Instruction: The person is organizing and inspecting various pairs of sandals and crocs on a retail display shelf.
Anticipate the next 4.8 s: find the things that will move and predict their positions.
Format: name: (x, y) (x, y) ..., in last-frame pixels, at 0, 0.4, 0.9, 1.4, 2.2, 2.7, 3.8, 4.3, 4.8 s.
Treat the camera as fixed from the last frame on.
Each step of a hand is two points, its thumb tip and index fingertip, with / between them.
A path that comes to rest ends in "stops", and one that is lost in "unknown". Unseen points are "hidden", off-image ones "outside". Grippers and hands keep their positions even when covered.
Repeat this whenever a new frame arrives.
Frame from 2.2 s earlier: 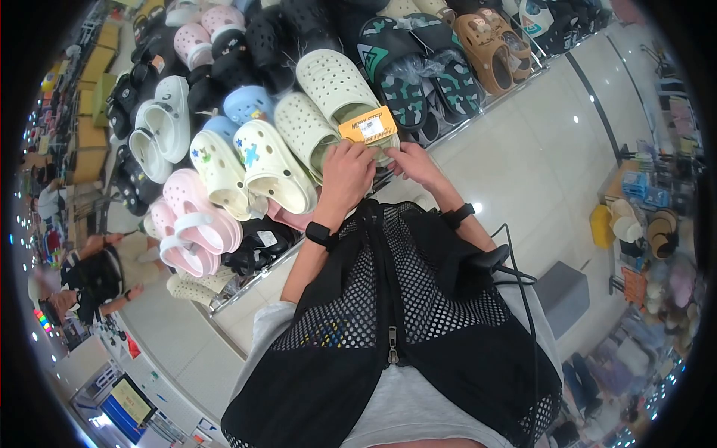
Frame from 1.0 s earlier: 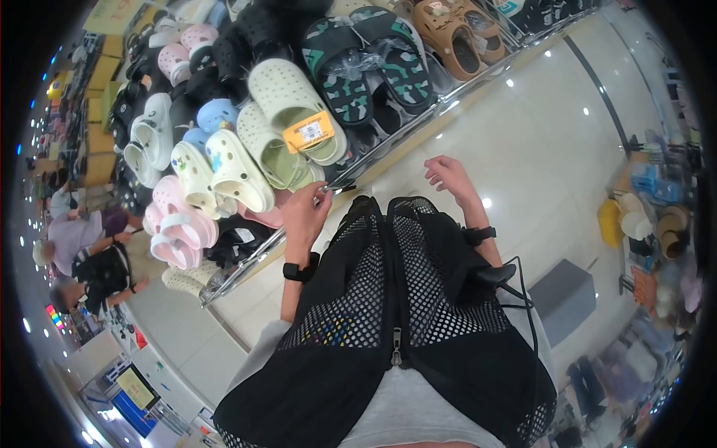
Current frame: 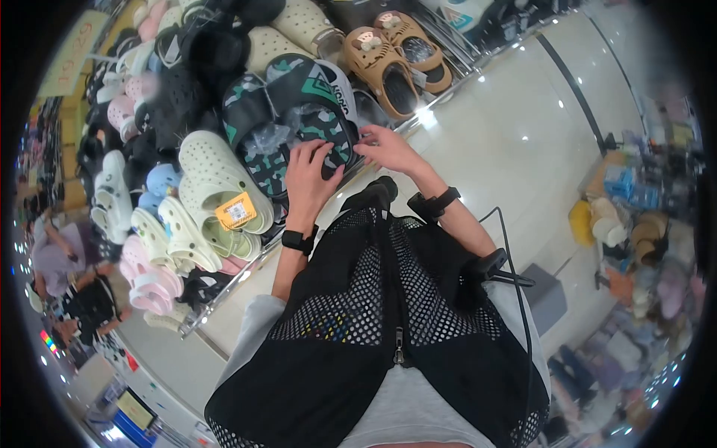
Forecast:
left hand: (338, 164)/(330, 141) (334, 161)/(327, 144) (334, 155)/(326, 138) (409, 106)/(407, 92) (440, 80)/(432, 81) (444, 84)/(436, 84) (513, 25)/outside (505, 26)/(488, 0) (521, 21)/outside
right hand: (356, 147)/(360, 131) (347, 146)/(355, 147) (356, 137)/(365, 139) (446, 80)/(451, 91) (443, 81)/(451, 88) (446, 80)/(455, 88) (521, 42)/(522, 46) (545, 70)/(543, 73) (551, 62)/(550, 65)

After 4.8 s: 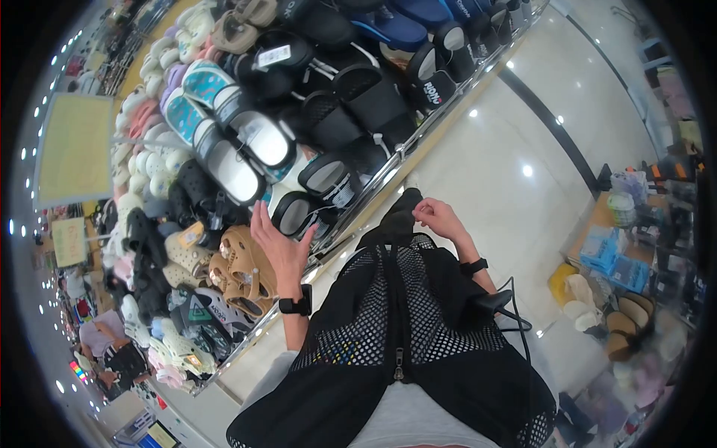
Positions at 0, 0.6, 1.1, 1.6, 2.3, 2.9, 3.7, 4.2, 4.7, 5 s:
left hand: (313, 220)/(264, 199) (413, 81)/(399, 43) (417, 69)/(417, 39) (421, 64)/(417, 37) (505, 24)/(500, 0) (524, 5)/outside (518, 5)/outside (523, 5)/outside outside outside
right hand: (415, 209)/(418, 209) (448, 100)/(451, 96) (435, 96)/(440, 86) (463, 94)/(455, 85) (532, 80)/(526, 75) (550, 40)/(546, 34) (521, 4)/outside (544, 6)/outside (563, 3)/outside (562, 2)/outside

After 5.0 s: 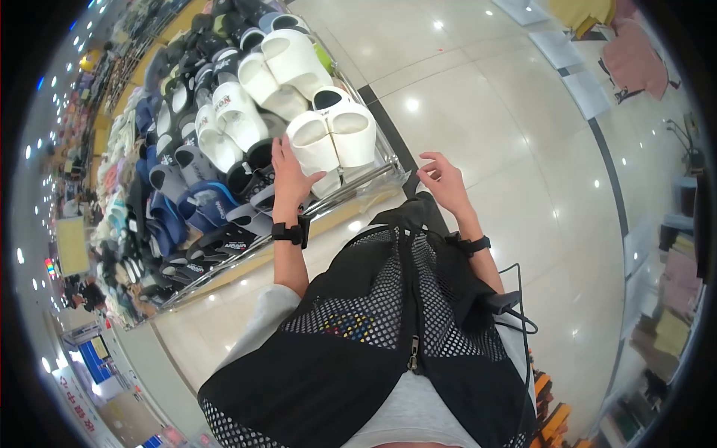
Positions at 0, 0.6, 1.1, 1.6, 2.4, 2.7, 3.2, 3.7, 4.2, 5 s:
left hand: (322, 169)/(289, 132) (331, 150)/(283, 125) (326, 138)/(281, 121) (296, 72)/(278, 70) (286, 40)/(270, 38) (266, 7)/(253, 7) (261, 7)/(251, 8) outside outside outside
right hand: (420, 169)/(421, 154) (423, 93)/(421, 85) (308, 57)/(306, 30) (292, 56)/(285, 39) (313, 29)/(302, 35) (308, 5)/(305, 7) outside outside outside outside

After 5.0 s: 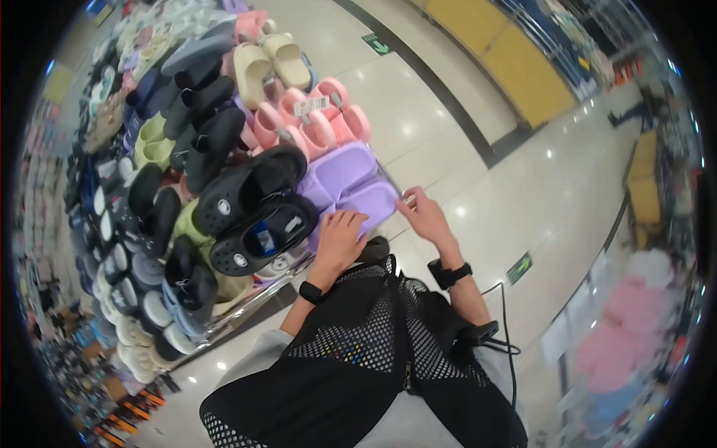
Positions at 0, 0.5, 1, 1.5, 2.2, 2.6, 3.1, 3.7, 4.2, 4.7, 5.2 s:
beige slides: (271, 65) (271, 65) (271, 65) (271, 65) (271, 65) (271, 65) (271, 65) (260, 66) (260, 78) (264, 67) (268, 72)
left hand: (363, 233)/(365, 216) (362, 214)/(366, 199) (374, 210)/(372, 193) (379, 215)/(366, 200) (348, 231)/(331, 256) (350, 231)/(333, 255) (297, 62)/(276, 63) (297, 48)/(264, 45) (290, 51)/(264, 53) (276, 37)/(252, 42) (237, 9)/(231, 11)
right hand: (395, 202)/(405, 197) (388, 193)/(399, 191) (384, 191)/(395, 189) (386, 182)/(388, 184) (369, 109)/(374, 113) (338, 74)/(343, 77) (311, 48)/(316, 52) (323, 16)/(327, 19) (304, 15)/(308, 18) (265, 19)/(268, 23) (261, 20)/(271, 21)

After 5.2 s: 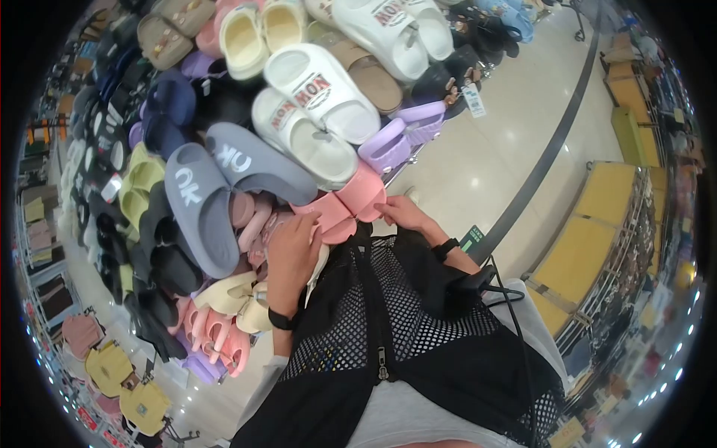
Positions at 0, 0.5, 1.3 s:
small purple sandals: (401, 136) (401, 136) (420, 128)
left hand: (315, 228)/(313, 213) (419, 140)/(419, 110) (430, 114)/(421, 97)
right hand: (376, 202)/(382, 214) (429, 158)/(433, 169) (485, 141)/(484, 148)

